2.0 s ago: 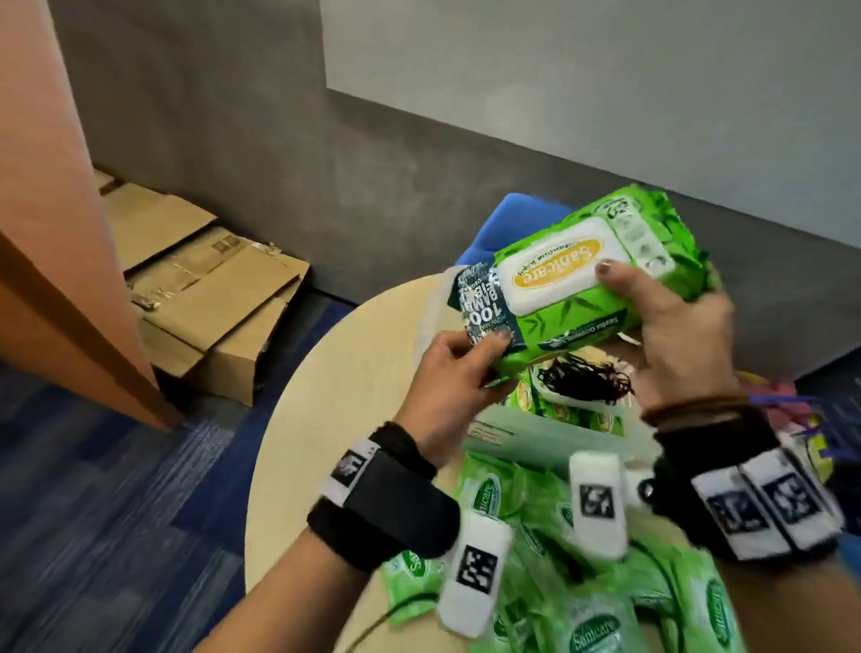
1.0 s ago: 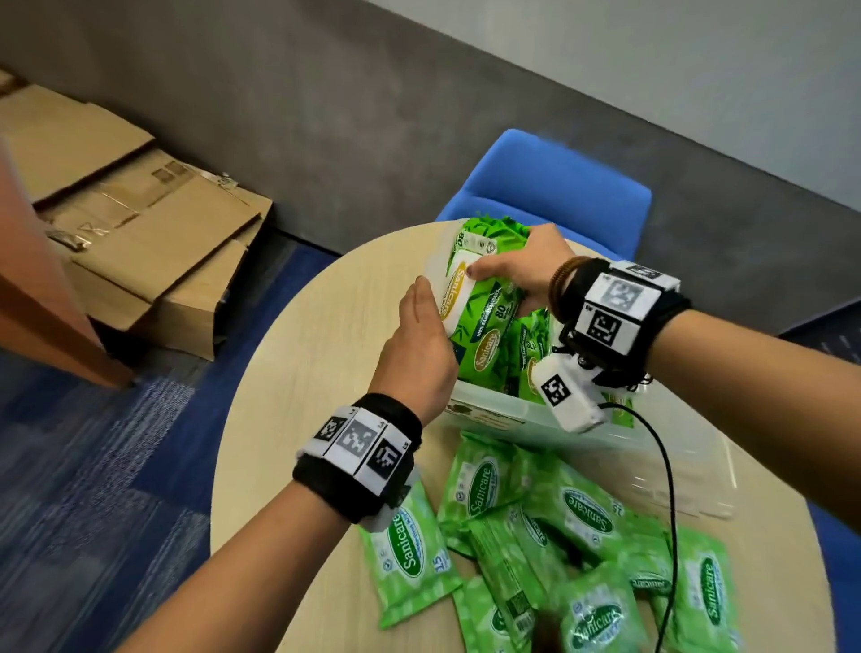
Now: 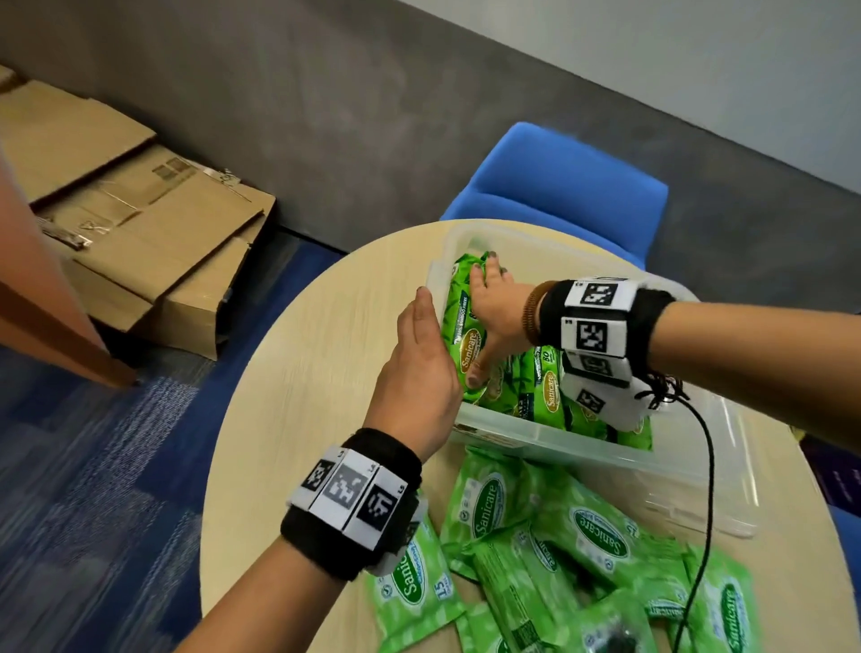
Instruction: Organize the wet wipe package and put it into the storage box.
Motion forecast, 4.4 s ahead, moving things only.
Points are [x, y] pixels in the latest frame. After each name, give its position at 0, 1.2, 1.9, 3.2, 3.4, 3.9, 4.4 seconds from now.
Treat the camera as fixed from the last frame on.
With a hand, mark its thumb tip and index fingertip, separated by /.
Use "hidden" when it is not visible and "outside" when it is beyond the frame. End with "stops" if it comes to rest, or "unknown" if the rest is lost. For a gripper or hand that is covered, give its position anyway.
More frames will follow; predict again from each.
small green wet wipe pack: [608, 630] [608, 630] outside outside outside outside outside
left hand: [440, 349]/[419, 288] [437, 341]/[421, 285] outside/[608, 628] outside outside outside outside/[587, 637]
right hand: [466, 383]/[481, 261] [476, 319]/[494, 322] outside outside outside outside outside

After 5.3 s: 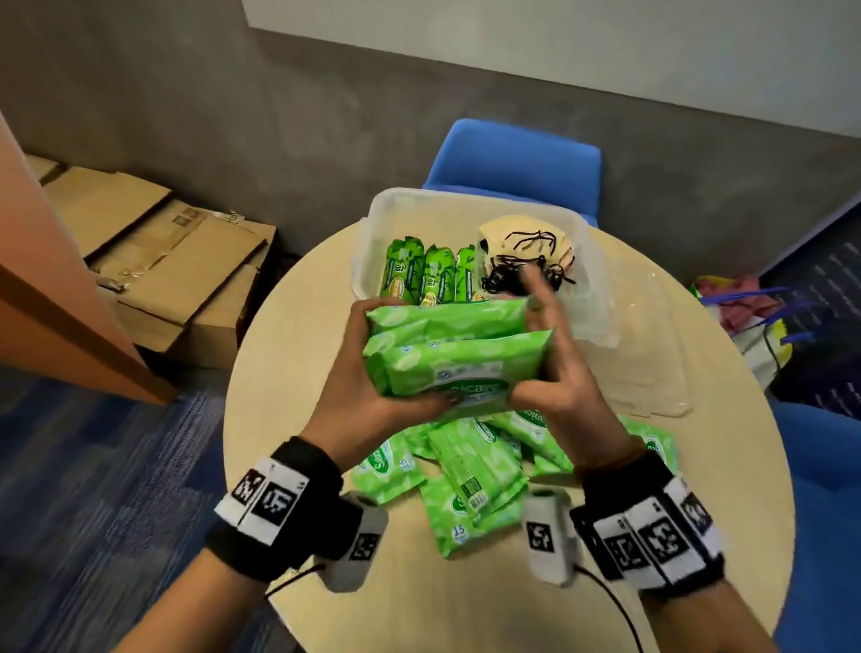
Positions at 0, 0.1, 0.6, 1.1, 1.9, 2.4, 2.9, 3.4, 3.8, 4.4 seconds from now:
small green wet wipe pack: [444, 315] [440, 273] [431, 179] [426, 202] [433, 202] stops
small green wet wipe pack: [448, 331] [440, 291] [429, 191] [425, 217] stops
small green wet wipe pack: [461, 366] [443, 319] [420, 211] [422, 232] [429, 233] stops
small green wet wipe pack: [385, 466] [385, 466] [385, 466] [385, 466] [385, 466] [375, 445] [376, 479] [472, 485] [348, 496] [398, 481]
small green wet wipe pack: [476, 464] [476, 464] [476, 464] [476, 464] [476, 464] [467, 456] [518, 473] [505, 479] [373, 487] [412, 503]
small green wet wipe pack: [464, 518] [464, 518] [464, 518] [464, 518] [464, 518] [464, 518] [464, 518] [464, 518] [459, 526] [447, 548]
left hand: [453, 401]/[406, 315] [449, 357]/[404, 276] [409, 221]/[407, 169] [415, 235]/[412, 176] [371, 274]/[332, 219] [397, 474]/[349, 463] [379, 506]/[353, 476] [495, 483]/[471, 469] [384, 515]/[351, 485] [392, 527]/[392, 476]
right hand: [505, 398]/[522, 270] [465, 363]/[457, 278] [443, 226]/[448, 176] [450, 236]/[436, 174] [536, 246]/[528, 221] [449, 499]/[487, 439] [550, 490]/[546, 448] [529, 508]/[502, 481] [489, 523]/[500, 470] [483, 527]/[463, 521]

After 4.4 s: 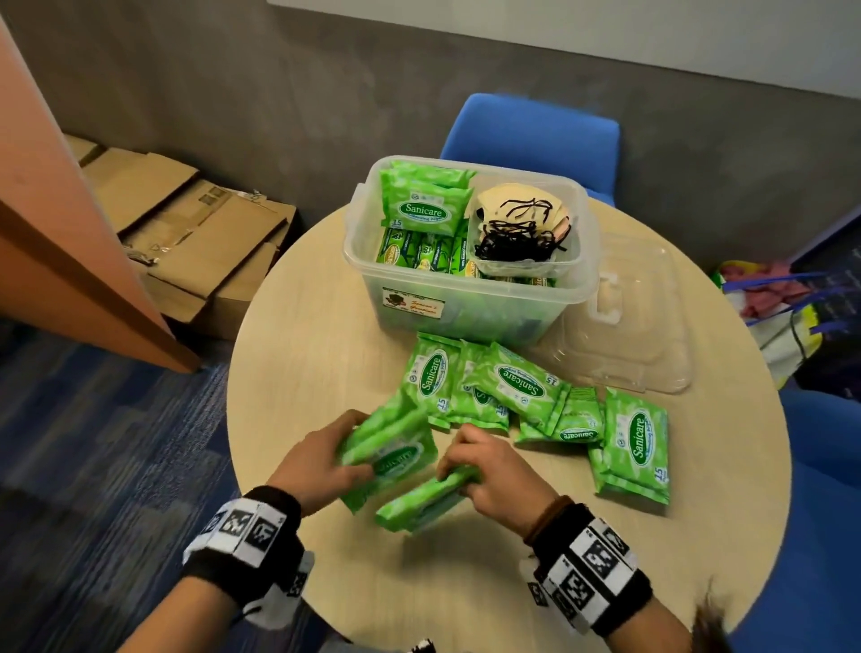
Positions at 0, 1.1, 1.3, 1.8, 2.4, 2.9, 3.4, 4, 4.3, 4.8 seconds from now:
small green wet wipe pack: [381, 435] [411, 197] [421, 160] [422, 200] [428, 196] [421, 202] stops
small green wet wipe pack: [393, 455] [409, 216] [418, 178] [420, 216] [425, 208] [418, 212] stops
small green wet wipe pack: [426, 501] [413, 244] [416, 207] [420, 237] [419, 230] stops
small green wet wipe pack: [638, 442] [638, 442] [638, 442] [638, 442] [638, 442] [638, 442] [635, 449] [577, 477] [527, 481] [566, 476]
small green wet wipe pack: hidden hidden hidden hidden hidden hidden hidden [620, 470] [617, 471] [638, 470]
left hand: [372, 476]/[377, 431] [364, 264]/[387, 193] [382, 212]/[397, 159] [400, 239]/[407, 162] [419, 240]/[408, 165] [441, 212]/[436, 178] [607, 466]/[592, 458] [570, 470]/[557, 449] [518, 474]/[514, 460] [549, 452]/[553, 439]
right hand: [461, 483]/[441, 476] [427, 249]/[413, 185] [425, 204]/[425, 164] [436, 233]/[435, 160] [446, 197]/[443, 150] [681, 418]/[691, 409] [614, 453]/[644, 451] [646, 470]/[668, 465] [591, 472]/[644, 460] [651, 485]/[641, 457]

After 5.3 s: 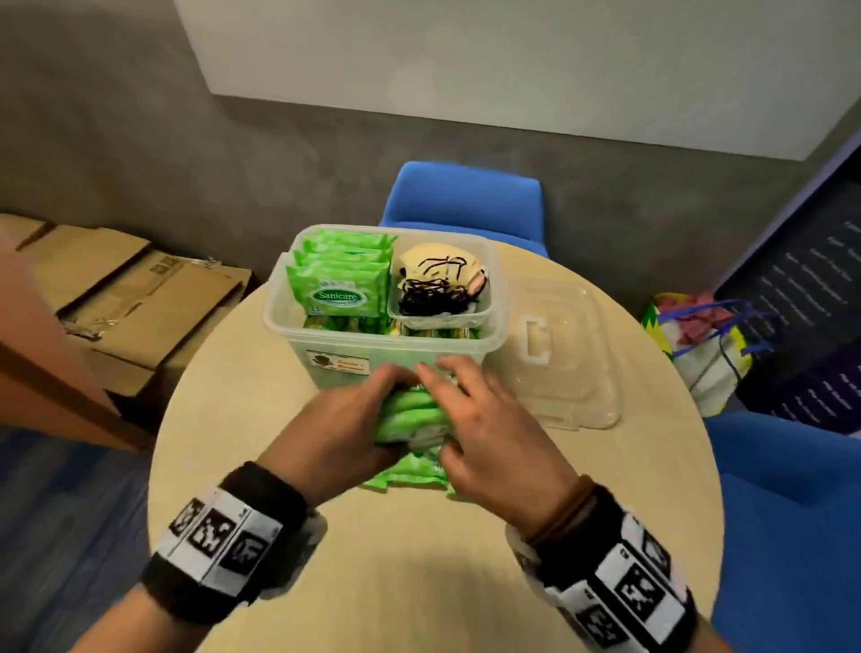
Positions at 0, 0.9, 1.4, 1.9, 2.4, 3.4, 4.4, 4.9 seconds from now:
small green wet wipe pack: [410, 401] [332, 289] [325, 295] stops
small green wet wipe pack: [413, 425] [336, 311] [329, 310] stops
small green wet wipe pack: [364, 435] [364, 435] [364, 435] [365, 433] [353, 456] [298, 393] [347, 302] [327, 302]
small green wet wipe pack: [450, 431] [450, 431] [450, 431] [441, 429] [440, 431] [338, 405] [346, 316] [323, 312]
left hand: [413, 457]/[420, 387] [314, 316]/[315, 253] [310, 299]/[292, 248] [365, 458]/[325, 448] [352, 482]/[326, 471] [313, 447]/[305, 379] [314, 325]/[327, 308] [308, 312]/[313, 285]
right hand: [442, 439]/[415, 346] [360, 294]/[356, 273] [396, 276]/[402, 272] [437, 438]/[460, 399] [440, 443]/[462, 414] [342, 418]/[383, 389] [360, 299]/[367, 292] [326, 311]/[359, 307]

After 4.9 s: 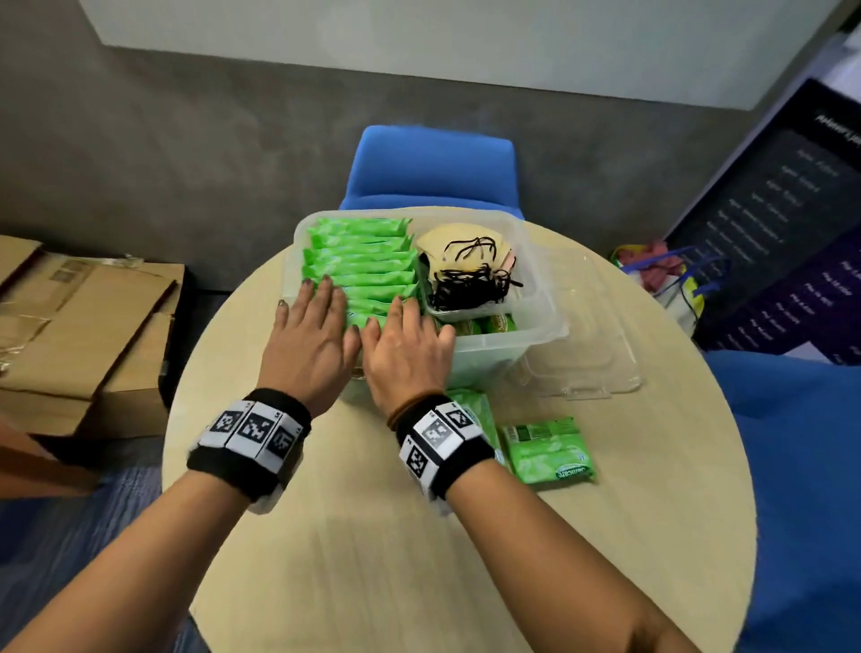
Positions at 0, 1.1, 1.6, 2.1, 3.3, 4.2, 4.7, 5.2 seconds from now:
small green wet wipe pack: [366, 310] [357, 326] stops
small green wet wipe pack: [478, 420] [466, 442] [474, 483] [498, 508] [468, 436] [467, 294] [468, 309] [485, 312]
small green wet wipe pack: [546, 452] [540, 454] [544, 455] [561, 469] [500, 461] [487, 303] [475, 324] [494, 327]
left hand: [355, 327]/[338, 290] [482, 453]/[438, 441] [454, 474]/[448, 463] [486, 457]/[495, 445] [504, 456]/[497, 400] [447, 360]/[442, 344] [436, 361]/[440, 346] [441, 363]/[436, 348]
right hand: [372, 322]/[396, 310] [550, 527]/[555, 484] [570, 448]/[557, 448] [565, 471]/[557, 435] [497, 487]/[483, 375] [504, 317]/[480, 284] [490, 319]/[478, 279] [555, 257]/[552, 241]

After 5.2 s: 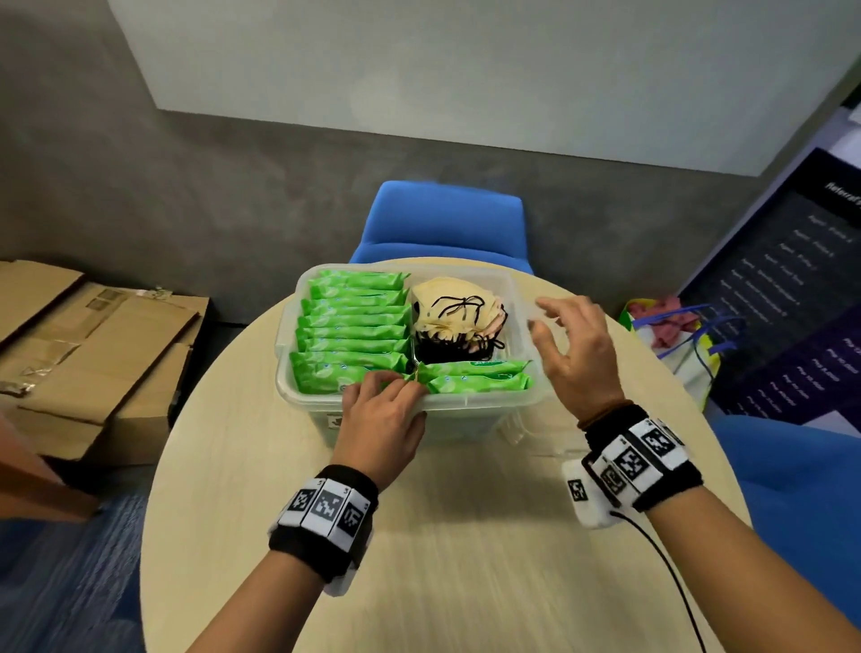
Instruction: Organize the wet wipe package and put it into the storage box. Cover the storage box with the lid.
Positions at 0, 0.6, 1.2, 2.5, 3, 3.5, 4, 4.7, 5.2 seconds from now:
clear plastic lid: [565, 404] [578, 371] [579, 370] [518, 476] [517, 476] [502, 456] [496, 458] [503, 462] [493, 433]
clear plastic storage box: [410, 353] [414, 350] [414, 348] [494, 489] [500, 480] [487, 471] [487, 476] [494, 478] [482, 452]
left hand: [423, 418]/[420, 402] [429, 420]/[426, 405] [436, 423]/[429, 402] [417, 620]/[418, 595] [398, 453]/[336, 407] [378, 442]/[341, 443] [382, 452]/[350, 457] [367, 442]/[336, 422] [358, 413]/[327, 395]
right hand: [537, 321]/[536, 304] [541, 368]/[543, 368] [544, 363]/[540, 369] [533, 542]/[500, 444] [531, 499]/[507, 428] [622, 447]/[634, 420] [616, 455]/[602, 453] [615, 450]/[640, 430] [607, 425]/[627, 405]

